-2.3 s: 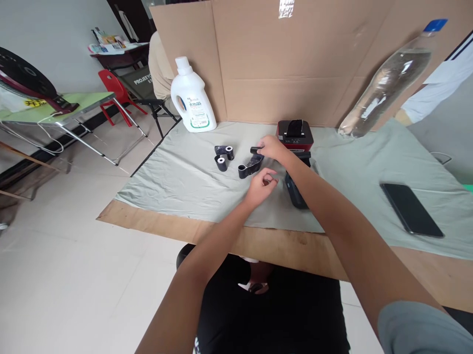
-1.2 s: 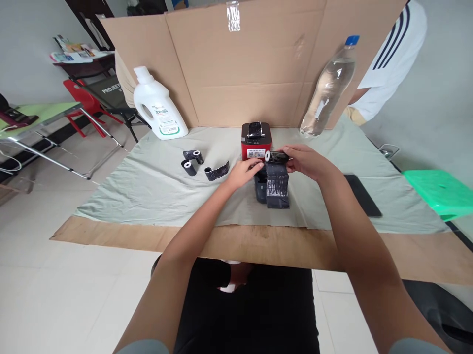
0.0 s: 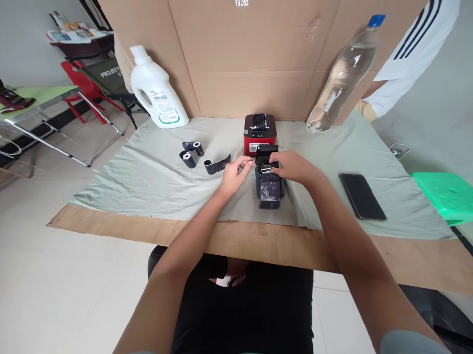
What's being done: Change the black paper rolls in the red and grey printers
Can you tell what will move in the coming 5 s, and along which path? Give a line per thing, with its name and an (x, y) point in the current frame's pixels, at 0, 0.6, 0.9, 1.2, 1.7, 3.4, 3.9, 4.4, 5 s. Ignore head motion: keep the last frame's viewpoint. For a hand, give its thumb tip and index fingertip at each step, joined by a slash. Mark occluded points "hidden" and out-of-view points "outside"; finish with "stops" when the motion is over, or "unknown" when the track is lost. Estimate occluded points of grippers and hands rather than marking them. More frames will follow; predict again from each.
red printer with black lid: (260, 134) (260, 134) (260, 134) (260, 134) (260, 134) (260, 134) (260, 134) (263, 139) (269, 172)
small grey printer: (269, 181) (269, 181) (269, 180) (270, 180) (270, 182) hidden (300, 142) stops
left hand: (254, 161)/(254, 162) (256, 167)/(257, 167) (255, 182)/(266, 175) (265, 190)/(269, 182) (266, 174)/(262, 177) (255, 177)/(261, 160) (248, 148)/(243, 134) (253, 160)/(251, 134) (249, 200)/(251, 171)

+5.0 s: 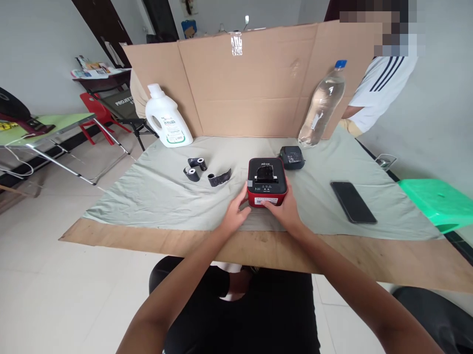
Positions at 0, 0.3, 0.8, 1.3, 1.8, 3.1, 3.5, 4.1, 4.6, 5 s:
black paper roll: hidden hidden hidden (263, 171) (263, 171) (238, 167) (237, 164) (228, 151) (215, 164) (215, 165)
left hand: (250, 208)/(251, 182) (244, 203)/(246, 178) (240, 199)/(251, 176) (243, 195)/(252, 176) (262, 192)/(262, 190) (237, 171)/(237, 167) (238, 171)/(237, 165) (236, 170)/(230, 160) (245, 178)/(242, 179) (246, 177)/(239, 183)
right hand: (263, 199)/(282, 173) (263, 199)/(284, 174) (279, 187)/(285, 169) (280, 166)/(275, 158) (277, 164)/(273, 168) (246, 173)/(240, 170) (243, 170)/(239, 167) (235, 155)/(229, 149) (218, 166)/(214, 163) (199, 166)/(202, 161)

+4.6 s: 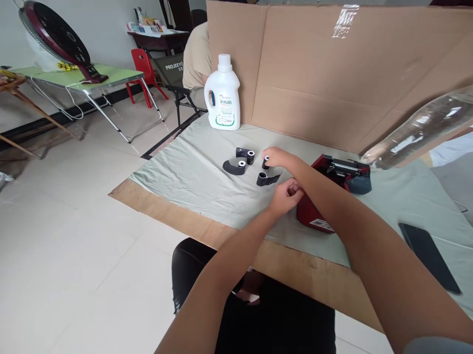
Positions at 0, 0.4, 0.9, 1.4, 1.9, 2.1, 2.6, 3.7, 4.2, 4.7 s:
red printer with black lid: (322, 199) (322, 199) (322, 199) (322, 199) (322, 199) (322, 199) (331, 199) (327, 202) (333, 183) (320, 161)
black paper roll: (251, 157) (250, 156) (302, 153) (343, 211) (342, 195) (332, 193) (335, 201) hidden hidden hidden
left hand: (306, 192)/(301, 191) (306, 191)/(294, 194) (303, 187)/(299, 188) (332, 217)/(340, 196) (313, 188)/(311, 177) (317, 193)/(312, 187) (326, 217)/(330, 208) (315, 191)/(316, 175) (317, 177)/(318, 166) (306, 157)/(303, 153)
right hand: (267, 165)/(262, 160) (247, 159)/(250, 155) (299, 153)/(293, 137) (337, 224)/(334, 190) (338, 195)/(333, 188) (325, 194)/(323, 190) (373, 171)/(364, 176) (347, 203)/(352, 180) (332, 201)/(352, 175) (335, 172)/(348, 161)

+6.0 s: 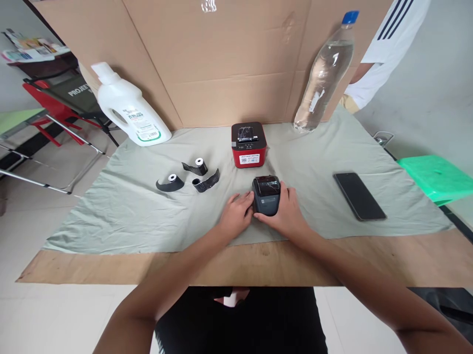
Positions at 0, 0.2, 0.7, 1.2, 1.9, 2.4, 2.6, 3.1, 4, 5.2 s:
black paper roll: hidden hidden hidden hidden (265, 186) (262, 185) (262, 185) (262, 185) (242, 184) (215, 150)
left hand: (249, 207)/(257, 194) (247, 208)/(257, 194) (245, 204)/(257, 193) (244, 201)/(255, 188) (254, 213)/(273, 198) (252, 212)/(271, 198) (246, 206)/(261, 191) (242, 199)/(251, 183) (239, 188)/(239, 178) (253, 198)/(249, 191)
right hand: (256, 213)/(278, 181) (255, 213)/(277, 181) (278, 191)/(276, 183) (283, 188)/(277, 181) (295, 174)/(278, 164) (269, 186)/(263, 182) (269, 185)/(264, 182) (268, 187)/(263, 182) (245, 189)/(241, 182) (219, 153)/(210, 146)

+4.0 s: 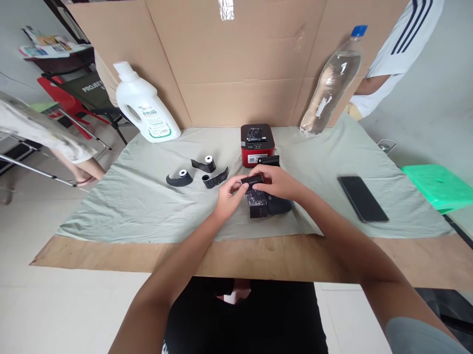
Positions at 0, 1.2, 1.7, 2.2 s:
black paper roll: (252, 181) (226, 148) (224, 153) (222, 158)
left hand: (249, 185)/(248, 176) (260, 195)/(256, 189) unknown
right hand: (254, 186)/(251, 179) (230, 152)/(221, 145) (197, 157)/(199, 152) (194, 173)/(187, 168)

